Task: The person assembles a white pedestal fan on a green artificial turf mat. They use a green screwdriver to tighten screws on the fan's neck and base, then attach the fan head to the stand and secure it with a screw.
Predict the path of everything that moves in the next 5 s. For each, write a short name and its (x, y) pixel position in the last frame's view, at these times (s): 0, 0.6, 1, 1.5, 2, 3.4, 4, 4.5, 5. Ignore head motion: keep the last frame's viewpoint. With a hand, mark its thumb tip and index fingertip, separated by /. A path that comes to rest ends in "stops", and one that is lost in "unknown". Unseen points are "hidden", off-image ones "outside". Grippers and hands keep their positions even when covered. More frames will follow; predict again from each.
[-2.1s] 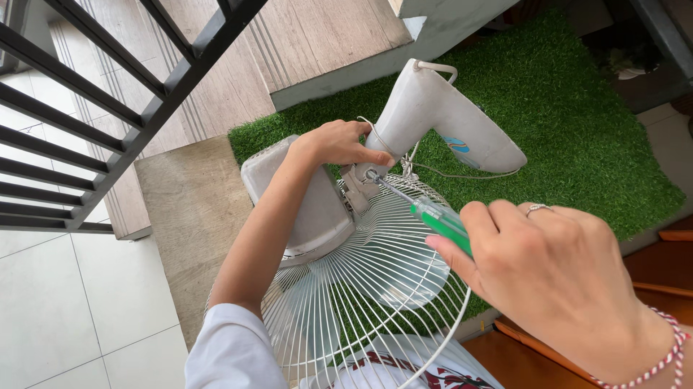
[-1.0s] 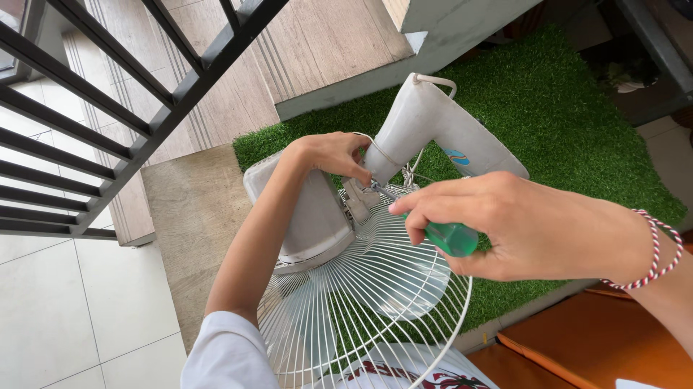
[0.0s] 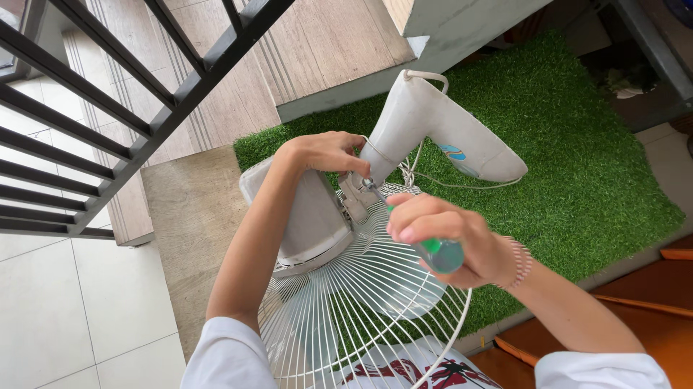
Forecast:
white electric fan: (352, 238) (359, 233) (364, 235) (363, 232) (358, 229) (350, 205) (342, 206) (340, 214) (341, 228)
green-handled screwdriver: (420, 236) (430, 221) (418, 225) (418, 200) (408, 182) (398, 150) (389, 166) (388, 194) (420, 223)
silver screw: (368, 184) (369, 191) (371, 199) (372, 187) (358, 176) hidden hidden hidden (373, 197)
left hand: (365, 176)/(362, 158) (363, 171)/(363, 158) (367, 176)/(367, 159) (356, 204)/(320, 132) (332, 266)/(330, 168) (356, 157)/(356, 141) (360, 171)/(332, 139) (346, 163)/(342, 134) (368, 185)/(358, 132)
right hand: (406, 263)/(399, 239) (400, 218)/(416, 209) (383, 219)/(403, 215) (380, 202)/(400, 189) (371, 184)/(394, 173) (372, 158)/(391, 153) (363, 164)/(381, 164) (362, 192)/(379, 188) (391, 216)/(407, 215)

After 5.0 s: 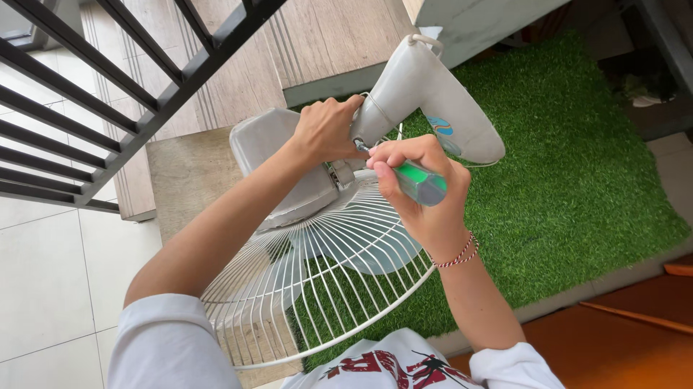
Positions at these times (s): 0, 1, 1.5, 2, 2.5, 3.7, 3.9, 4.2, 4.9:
white electric fan: (339, 199) (332, 202) (334, 201) (333, 201) (331, 207) (344, 185) (354, 186) (359, 206) (363, 316)
green-handled screwdriver: (405, 173) (447, 168) (503, 223) (466, 229) stops
silver screw: (360, 144) (344, 142) (344, 143) (340, 141) (332, 144) (361, 123) (373, 127) (381, 149) (379, 253)
left hand: (366, 156)/(358, 104) (357, 149)/(334, 120) (358, 149)/(330, 124) (353, 148)/(325, 122) (350, 171)/(325, 120) (231, 302)/(193, 268) (234, 303)/(217, 265) (240, 336)/(221, 293) outside
right hand: (377, 164)/(392, 162) (437, 159)/(449, 150) (513, 199)/(509, 207) (481, 161)/(485, 133) (453, 165)/(460, 146) (471, 168)/(477, 159) (479, 172)/(485, 163) (483, 202)/(486, 192) (489, 302)/(487, 289)

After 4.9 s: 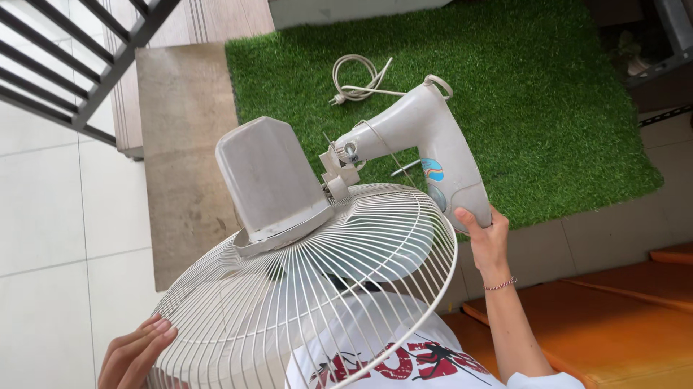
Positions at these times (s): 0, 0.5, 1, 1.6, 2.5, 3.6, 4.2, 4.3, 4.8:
white electric fan: (331, 214) (345, 230) (344, 231) (337, 246) (332, 241) (317, 233) (322, 230) stops
green-handled screwdriver: (409, 166) (409, 166) (409, 166) (409, 166) (409, 166) (409, 166) (409, 166) (419, 165) (535, 150)
silver screw: (351, 153) (365, 169) (369, 177) hidden hidden hidden hidden hidden hidden
left hand: (182, 361)/(171, 328) outside/(197, 341) (350, 214)/(338, 129) (374, 192)/(372, 147) (368, 181)/(352, 161) (338, 184)/(333, 162) (342, 183)/(335, 165) (342, 181)/(335, 165) (344, 173)/(334, 158)
right hand: (461, 212)/(461, 203) (469, 224)/(468, 219) (470, 238)/(471, 231) (469, 241)/(471, 234) (465, 238)/(472, 228) (502, 171)/(458, 173) (451, 156)/(448, 144) (454, 165)/(453, 152) (584, 179)/(595, 154)

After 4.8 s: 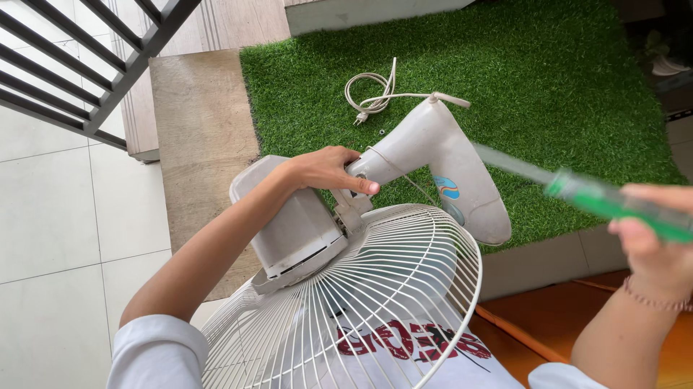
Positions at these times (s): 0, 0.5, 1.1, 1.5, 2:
green-handled screwdriver: (585, 192) (517, 200) (473, 199) (469, 199) (484, 201)
left hand: (371, 192)/(356, 172) (372, 190)/(360, 170) (371, 142)/(369, 165) (389, 157)/(375, 158) (391, 157)/(385, 154)
right hand: (623, 212)/(633, 187) (567, 207)/(544, 189) (530, 193)/(508, 187) (529, 191)/(507, 188) (535, 210)/(541, 190)

